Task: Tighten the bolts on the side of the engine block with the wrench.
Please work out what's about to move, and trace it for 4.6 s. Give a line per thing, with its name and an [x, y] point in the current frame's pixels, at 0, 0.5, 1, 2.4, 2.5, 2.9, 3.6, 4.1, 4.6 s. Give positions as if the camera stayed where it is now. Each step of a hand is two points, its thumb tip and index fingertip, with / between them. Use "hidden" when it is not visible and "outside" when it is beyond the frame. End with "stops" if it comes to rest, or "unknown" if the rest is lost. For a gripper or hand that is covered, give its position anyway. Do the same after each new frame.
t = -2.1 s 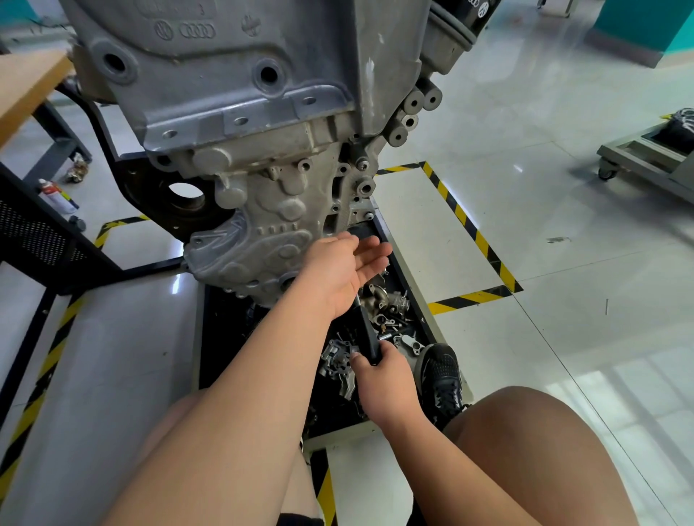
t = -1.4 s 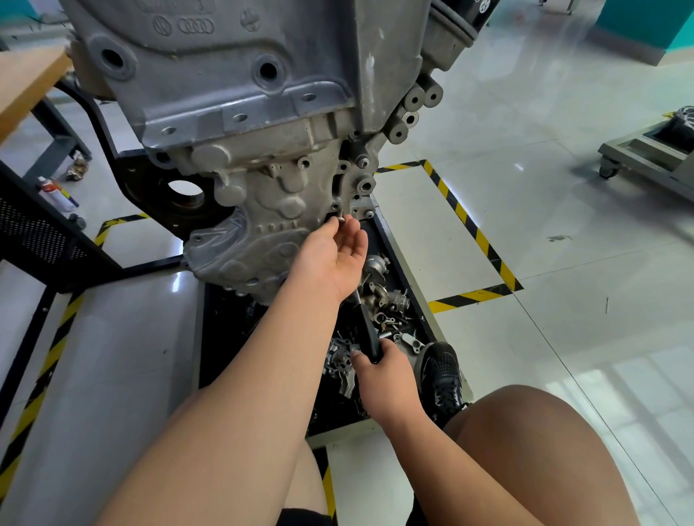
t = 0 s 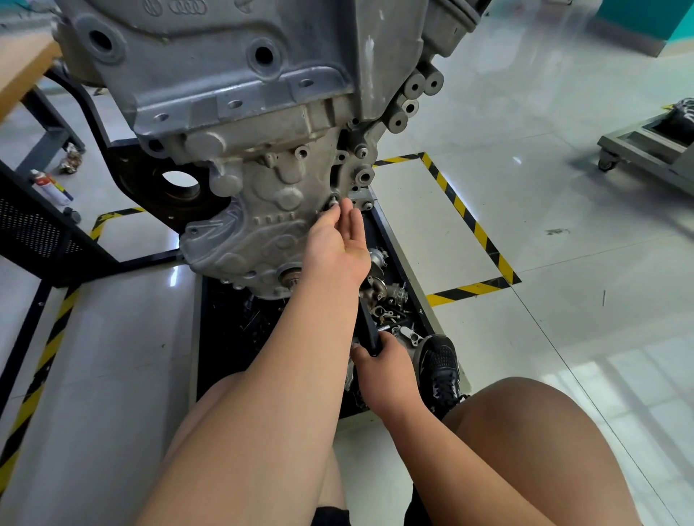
ratchet wrench with red handle and black extension: [369, 332] [371, 331] [372, 334] [385, 337] [384, 335] [388, 331] [400, 342] [395, 339] [386, 335]
left hand: [342, 203]/[345, 201] [349, 224]/[357, 236] [373, 311]/[378, 328] [382, 310]/[378, 320] [382, 310]/[380, 322] [385, 306]/[376, 317] [386, 309]/[381, 326] [381, 300]/[383, 317] [380, 305]/[383, 316]
right hand: [355, 342]/[354, 339] [357, 339]/[358, 341] [377, 316]/[353, 341] [387, 350]/[371, 351] [392, 339]/[368, 347] [379, 334]/[390, 317] [395, 330]/[390, 338] [398, 328]/[374, 343] [394, 325]/[381, 331]

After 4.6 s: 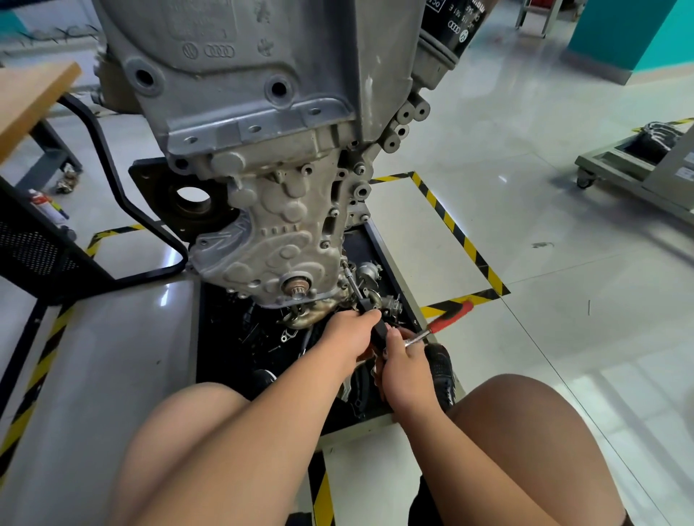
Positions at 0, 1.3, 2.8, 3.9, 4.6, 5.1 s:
ratchet wrench with red handle and black extension: [384, 338] [387, 342] [385, 338] [396, 333] [397, 331] [376, 332]
left hand: [377, 311]/[381, 322] [372, 298]/[380, 319] [374, 303]/[377, 325] [347, 256]/[360, 259] [359, 272]/[368, 271] [307, 274]/[319, 267]
right hand: [391, 328]/[378, 335] [387, 329]/[372, 341] [393, 333]/[376, 344] [384, 331]/[388, 334] [387, 329]/[388, 332] [375, 334]/[378, 346]

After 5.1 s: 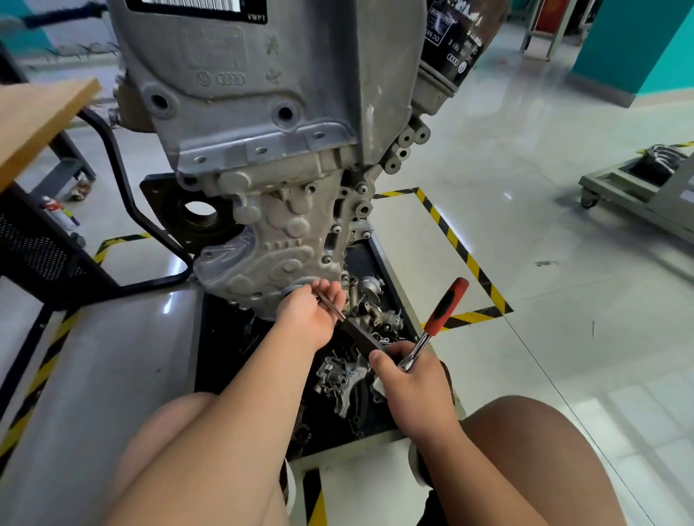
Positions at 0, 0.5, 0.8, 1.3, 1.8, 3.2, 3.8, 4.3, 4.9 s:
left hand: [308, 288]/[320, 282] [301, 285]/[309, 281] [295, 280]/[306, 276] [308, 275]/[322, 272] [328, 263]/[342, 264] [323, 268]/[335, 273] [326, 264]/[338, 270] [330, 264]/[344, 269] [324, 265]/[341, 270]
right hand: [373, 350]/[376, 363] [367, 351]/[368, 367] [367, 348]/[385, 376] [371, 353]/[375, 377] [375, 352]/[386, 381] [362, 357]/[373, 363] [382, 350]/[378, 362] [386, 347]/[388, 374] [358, 351]/[363, 350]

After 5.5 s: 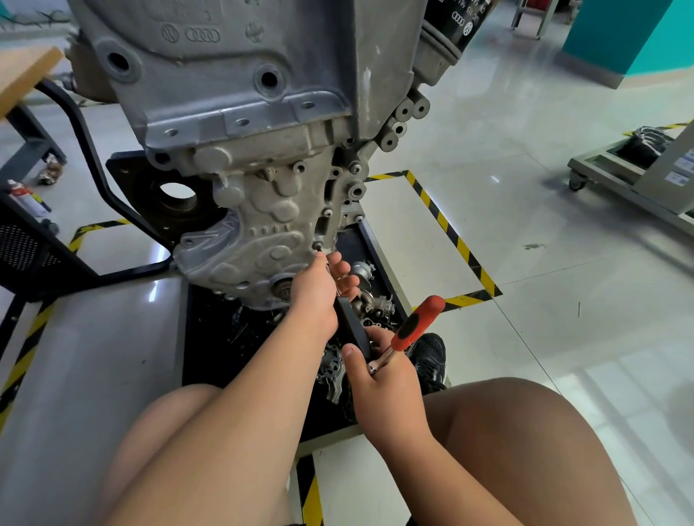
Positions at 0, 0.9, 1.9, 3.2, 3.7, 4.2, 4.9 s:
left hand: [319, 253]/[341, 258] [330, 257]/[348, 270] [355, 297]/[357, 315] [343, 292]/[355, 300] [346, 293]/[355, 308] [348, 289]/[345, 306] [361, 300]/[361, 319]
right hand: [346, 346]/[351, 331] [349, 340]/[360, 327] [338, 347]/[349, 329] [373, 339]/[350, 357] [377, 340]/[359, 353] [358, 340]/[362, 333] [374, 339]/[365, 349]

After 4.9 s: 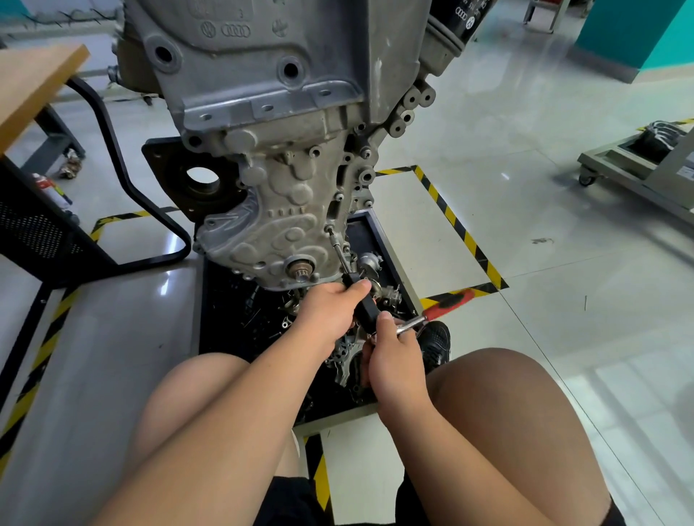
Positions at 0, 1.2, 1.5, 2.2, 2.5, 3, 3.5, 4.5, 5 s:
ratchet wrench with red handle and black extension: [371, 319] [373, 318] [365, 322] [369, 321] [368, 320] [367, 318] [364, 319] [380, 301] [379, 298]
left hand: [369, 278]/[370, 297] [359, 272]/[355, 287] [353, 277]/[362, 289] [347, 281]/[364, 290] [355, 277]/[360, 289] [343, 271]/[354, 285] [357, 274]/[359, 297] [367, 257]/[376, 269] [366, 255]/[378, 265]
right hand: [382, 313]/[373, 323] [378, 318]/[367, 329] [372, 318]/[358, 330] [379, 317]/[365, 331] [379, 317]/[362, 335] [372, 316]/[359, 328] [352, 325]/[360, 311] [384, 308]/[384, 299] [383, 306]/[381, 298]

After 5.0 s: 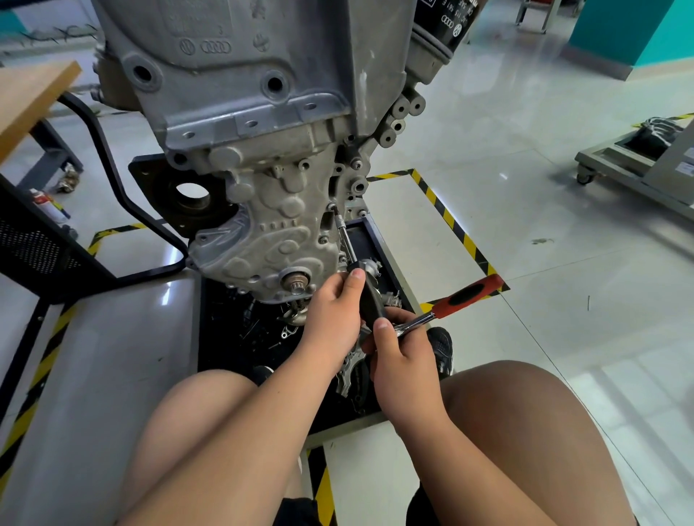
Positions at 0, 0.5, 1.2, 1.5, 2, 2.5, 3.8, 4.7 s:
right hand: [378, 320]/[377, 311] [377, 321]/[377, 315] [377, 310]/[354, 313] [384, 316]/[376, 317] [383, 308]/[362, 306] [363, 319]/[380, 290] [379, 311]/[381, 298] [375, 311]/[382, 303]

